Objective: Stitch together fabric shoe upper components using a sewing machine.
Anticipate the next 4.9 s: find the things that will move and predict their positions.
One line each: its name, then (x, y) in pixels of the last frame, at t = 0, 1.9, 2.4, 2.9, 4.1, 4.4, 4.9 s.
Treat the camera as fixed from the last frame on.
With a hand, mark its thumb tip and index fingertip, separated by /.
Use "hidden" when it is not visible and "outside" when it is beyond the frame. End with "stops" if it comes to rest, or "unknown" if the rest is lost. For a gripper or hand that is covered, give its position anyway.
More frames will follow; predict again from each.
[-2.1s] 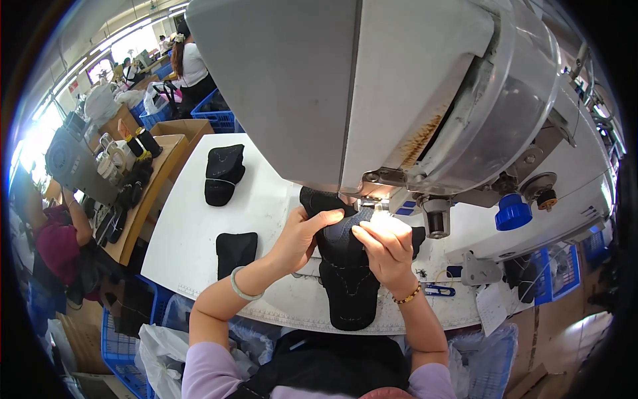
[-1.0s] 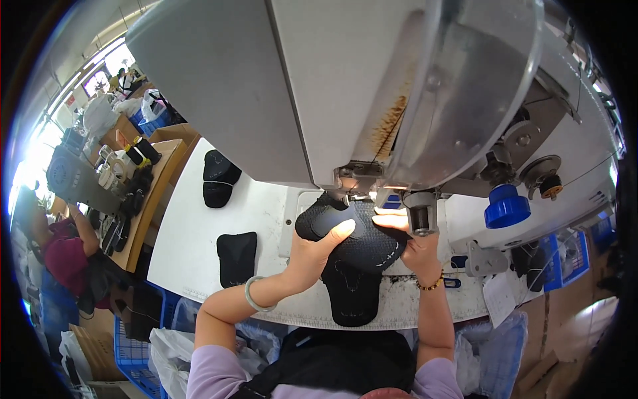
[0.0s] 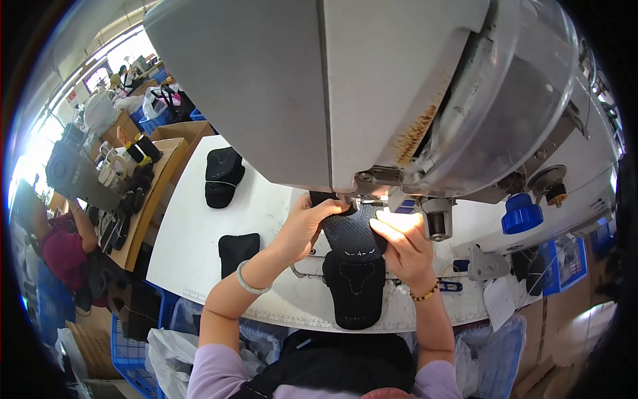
black mesh shoe tongue: (351, 225) (281, 275) (250, 262) (258, 250) stops
black mesh shoe tongue: (355, 290) (355, 290) (355, 290) (355, 290) (351, 272) (352, 261) (350, 260)
small black overlay patch: hidden (353, 273) (356, 276) (356, 276) (353, 258) (352, 255) (349, 249)
left hand: (338, 205)/(346, 200) (275, 273)/(274, 266) (243, 260)/(238, 255) (253, 244)/(237, 232) (358, 261)/(351, 245) (351, 249)/(354, 245) (348, 248)/(354, 251)
right hand: (392, 237)/(378, 227) (357, 290)/(359, 285) outside outside (368, 265)/(378, 254) (366, 251)/(377, 252) (365, 246)/(374, 249)

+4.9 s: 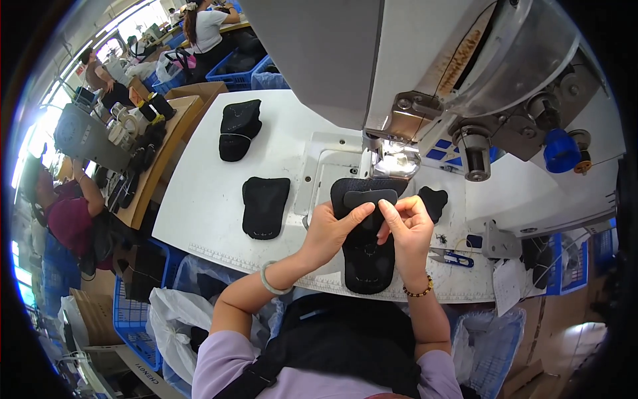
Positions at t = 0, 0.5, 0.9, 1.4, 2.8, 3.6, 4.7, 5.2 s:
black mesh shoe tongue: (368, 216) (365, 215) (343, 194) (371, 187) (372, 188) (375, 179) stops
small black overlay patch: (370, 202) (366, 200) (353, 179) (368, 164) (370, 158) (364, 152) (350, 163) (351, 157)
left hand: (366, 205)/(371, 210) (360, 198)/(368, 197) (338, 165)/(347, 165) (365, 152)/(373, 154) (370, 161)/(379, 158) (364, 156)/(372, 157) (361, 167)/(366, 157) (358, 159)/(365, 155)
right hand: (384, 205)/(392, 210) (399, 224)/(375, 223) (371, 207)/(356, 192) (384, 200)/(384, 172) (383, 208)/(378, 184) (405, 204)/(391, 185) (421, 180)/(422, 176) (427, 172)/(436, 167)

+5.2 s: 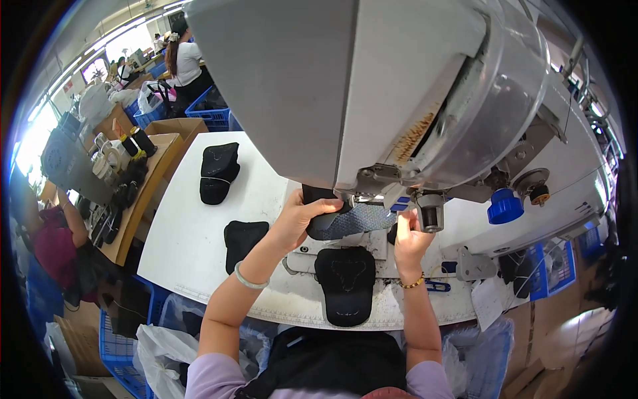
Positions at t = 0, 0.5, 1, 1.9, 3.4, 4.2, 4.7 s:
black mesh shoe tongue: (346, 216) (340, 216) (344, 221) (349, 230) (346, 212) stops
small black overlay patch: (325, 202) (322, 211) (343, 221) (357, 230) (352, 206) (358, 211) (357, 209)
left hand: (332, 203)/(338, 198) (340, 212)/(342, 210) (345, 216)/(346, 220) (344, 242)/(353, 229) (329, 212)/(339, 204) (327, 220)/(339, 212) (331, 230)/(346, 212)
right hand: (398, 208)/(407, 202) (392, 216)/(403, 205) (365, 235)/(380, 224) (374, 238)/(376, 236) (359, 228)/(359, 212) (358, 232)/(358, 223) (364, 223)/(365, 212)

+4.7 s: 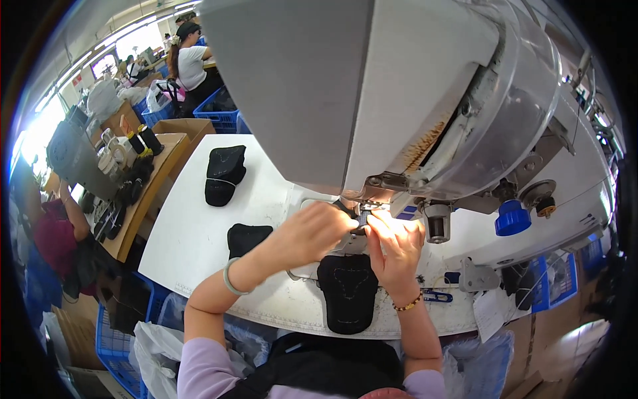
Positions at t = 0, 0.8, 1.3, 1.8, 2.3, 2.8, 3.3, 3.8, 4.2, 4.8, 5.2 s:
black mesh shoe tongue: (357, 219) (356, 237) (355, 234) (350, 227) (336, 218) (332, 223) (338, 237) (342, 236) (352, 238) (359, 237) (351, 234)
small black overlay patch: (363, 217) (364, 227) (358, 226) (357, 221) (347, 223) (342, 221) (339, 224) (336, 222) (334, 228) (339, 222) (340, 210)
left hand: (336, 237)/(352, 220) (339, 245)/(352, 223) (338, 236)/(348, 217) (332, 222)/(341, 210) (334, 192)/(337, 180) (341, 208)/(349, 194) (340, 211)/(348, 205) (340, 215)/(344, 207) (350, 229)/(352, 221) (364, 227)/(358, 218) (348, 215)/(349, 210)
right hand: (370, 231)/(371, 220) (370, 257)/(364, 253) (369, 249)/(364, 241) (367, 242)/(362, 230) (363, 239)/(365, 227) (362, 241)/(361, 230) (350, 244)/(346, 228) (365, 248)/(354, 240) (377, 247)/(376, 236) (386, 245)/(384, 227) (389, 241)/(376, 229)

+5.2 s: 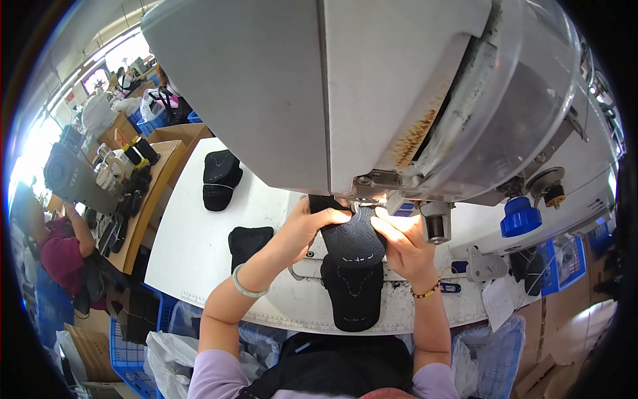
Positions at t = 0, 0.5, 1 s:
black mesh shoe tongue: (351, 231) (350, 225) (344, 220)
small black overlay patch: (337, 207) (339, 209) (329, 196)
left hand: (345, 213)/(346, 206) (331, 198)/(339, 192) (281, 210)/(290, 212)
right hand: (390, 236)/(376, 225) (412, 226)/(408, 215) (419, 241)/(426, 233)

